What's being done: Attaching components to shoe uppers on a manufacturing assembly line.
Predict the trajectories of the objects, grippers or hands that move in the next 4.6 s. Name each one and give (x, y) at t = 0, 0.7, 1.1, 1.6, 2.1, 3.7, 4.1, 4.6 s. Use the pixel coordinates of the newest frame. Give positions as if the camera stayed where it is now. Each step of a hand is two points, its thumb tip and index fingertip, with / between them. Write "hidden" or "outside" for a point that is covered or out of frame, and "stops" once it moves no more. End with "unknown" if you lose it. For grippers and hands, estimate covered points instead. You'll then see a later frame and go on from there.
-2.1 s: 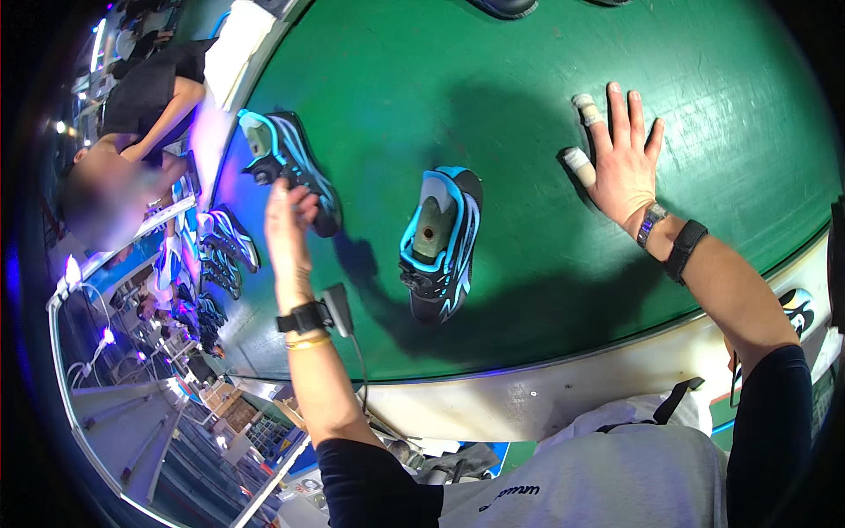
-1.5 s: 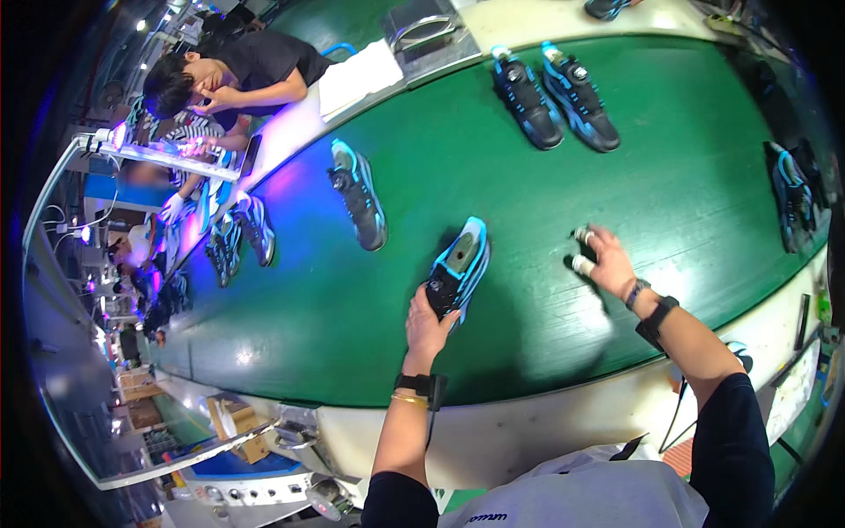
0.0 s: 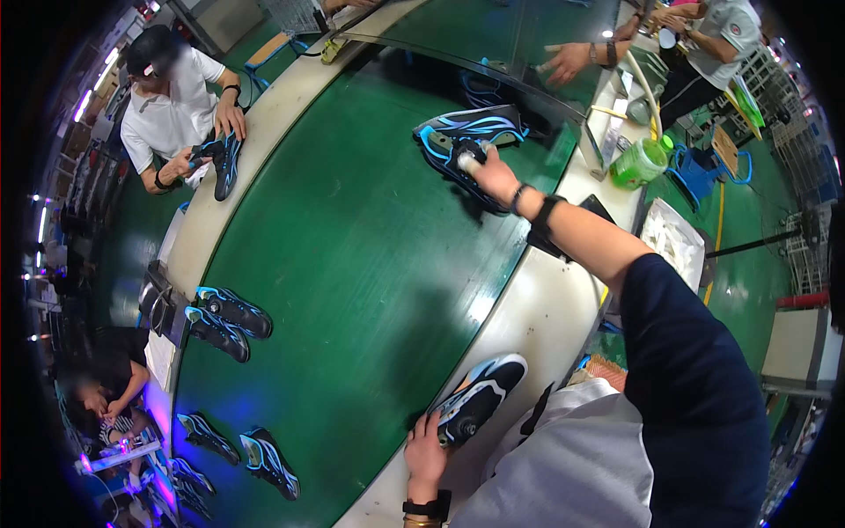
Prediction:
black, white and orange sneaker: (477, 399) (477, 393) (478, 396) (477, 400) (457, 429) (464, 410) (457, 415) (452, 423)
black and blue sneaker: (462, 168) (449, 199) (447, 208) (441, 222) (439, 225) (421, 249) stops
left hand: (455, 445)/(438, 413) (451, 448)/(442, 413) (456, 451)/(443, 414) (453, 446)/(440, 411) (438, 460)/(425, 432) (265, 489)/(271, 485) (264, 492)/(267, 483) (258, 497)/(260, 489)
right hand: (462, 160)/(488, 145) (479, 187)/(478, 164) (477, 194)/(478, 173) (469, 195)/(459, 176) (459, 199)/(455, 174) (487, 442)/(443, 401) (481, 442)/(440, 403) (481, 450)/(435, 409)

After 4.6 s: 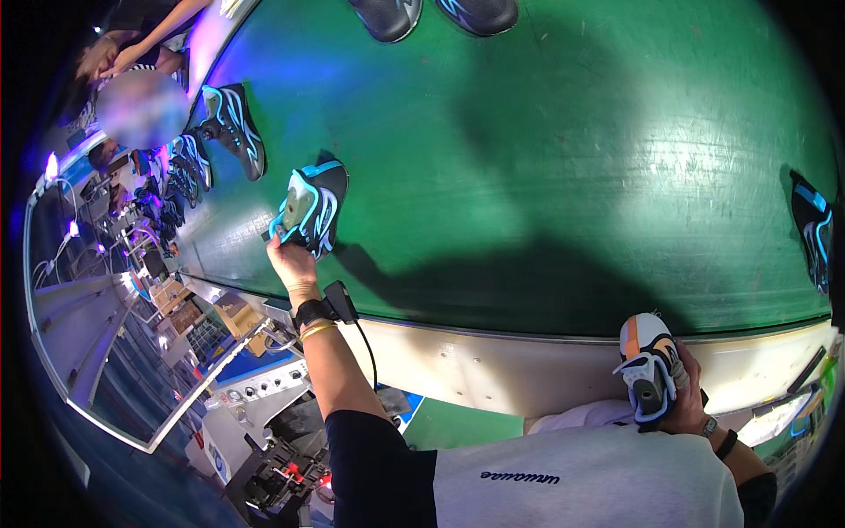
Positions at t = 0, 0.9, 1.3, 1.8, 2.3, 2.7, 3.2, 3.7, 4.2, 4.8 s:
black and blue sneaker: (313, 206) (587, 89) (637, 21) (695, 15) outside stops
black, white and orange sneaker: (650, 367) (646, 352) (767, 151) (723, 82) (718, 23) (684, 17) stops
black and blue sneaker: (812, 231) (812, 231) (812, 231) (812, 231) (812, 231) (812, 231) (802, 245) (727, 297) (673, 375) (686, 363)
black and blue sneaker: hidden hidden hidden hidden hidden hidden hidden (815, 229) (798, 201) (768, 386)
left hand: (274, 234)/(285, 215) (600, 133)/(536, 70) (643, 52)/outside (650, 51)/outside (675, 92)/(673, 30) (792, 244)/(827, 218) (777, 267)/(777, 231) (711, 327)/(688, 298) (633, 402)/(637, 388) (652, 390)/(647, 367)
right hand: (639, 418)/(675, 360) (647, 394)/(667, 345) (745, 174)/(788, 119) (711, 97)/(745, 83) (748, 105)/(750, 55) unknown

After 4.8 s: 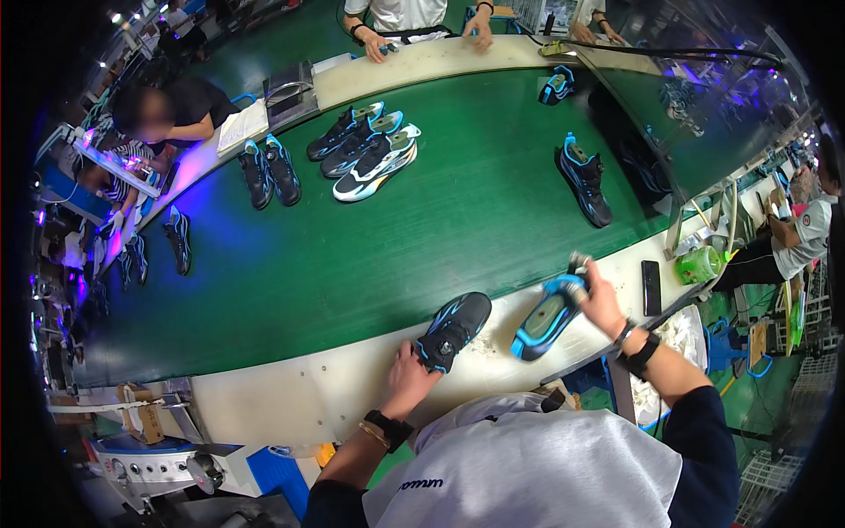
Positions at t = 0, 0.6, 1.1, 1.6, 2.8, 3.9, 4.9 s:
black and blue sneaker: (450, 333) (513, 317) (525, 331) (520, 320) stops
black and blue sneaker: (551, 313) (530, 359) (543, 370) stops
left hand: (442, 371)/(426, 352) (494, 351)/(488, 331) (501, 347)/(499, 331) (497, 341)/(492, 305) (507, 335)/(501, 308) (512, 341)/(500, 303) (517, 338)/(500, 310)
right hand: (572, 286)/(580, 259) (559, 367)/(546, 333) (546, 344)/(537, 310) (530, 342)/(522, 301) (529, 334)/(535, 316) (528, 340)/(530, 318) (525, 336)/(525, 314)

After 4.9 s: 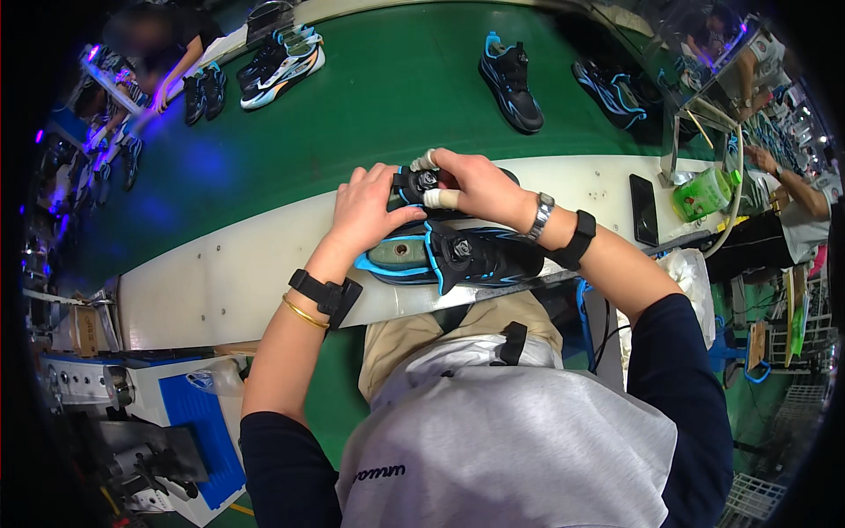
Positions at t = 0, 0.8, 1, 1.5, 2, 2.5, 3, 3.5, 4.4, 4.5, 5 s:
left hand: (422, 214)/(399, 171) (428, 281)/(423, 248) (431, 283)/(420, 252) (438, 294)/(435, 241) (438, 280)/(433, 240) (437, 277)/(426, 239) (448, 290)/(434, 240) (447, 281)/(430, 229) (405, 271)/(398, 222) (420, 277)/(400, 224) (423, 279)/(408, 229)
right hand: (427, 202)/(429, 172) (477, 285)/(469, 226) (478, 297)/(461, 225) (460, 285)/(442, 225) (461, 272)/(480, 241) (464, 277)/(475, 239) (464, 275)/(467, 240) (455, 261)/(470, 230) (653, 337)/(678, 321) (641, 326)/(667, 308) (658, 318)/(665, 304)

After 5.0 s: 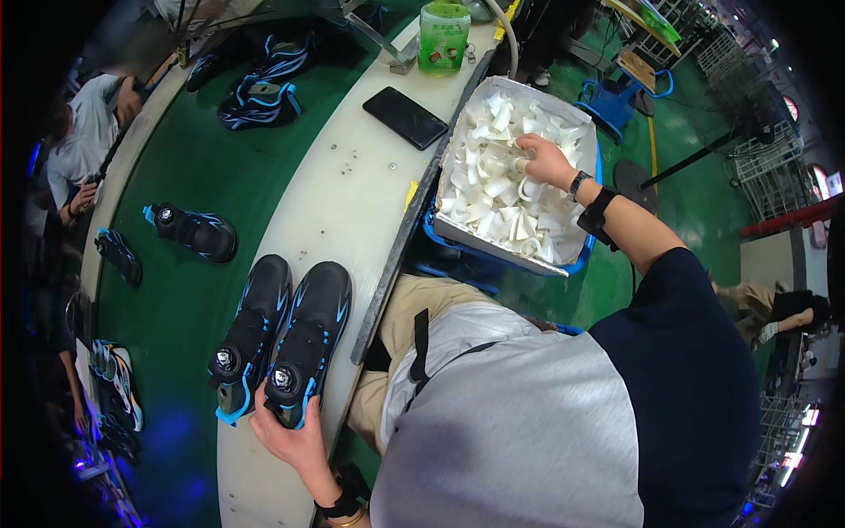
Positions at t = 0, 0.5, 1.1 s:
small white strip: (524, 156) (474, 105) (333, 161)
right hand: (524, 163)/(516, 145) (487, 119)/(481, 100) (355, 200)/(335, 189)

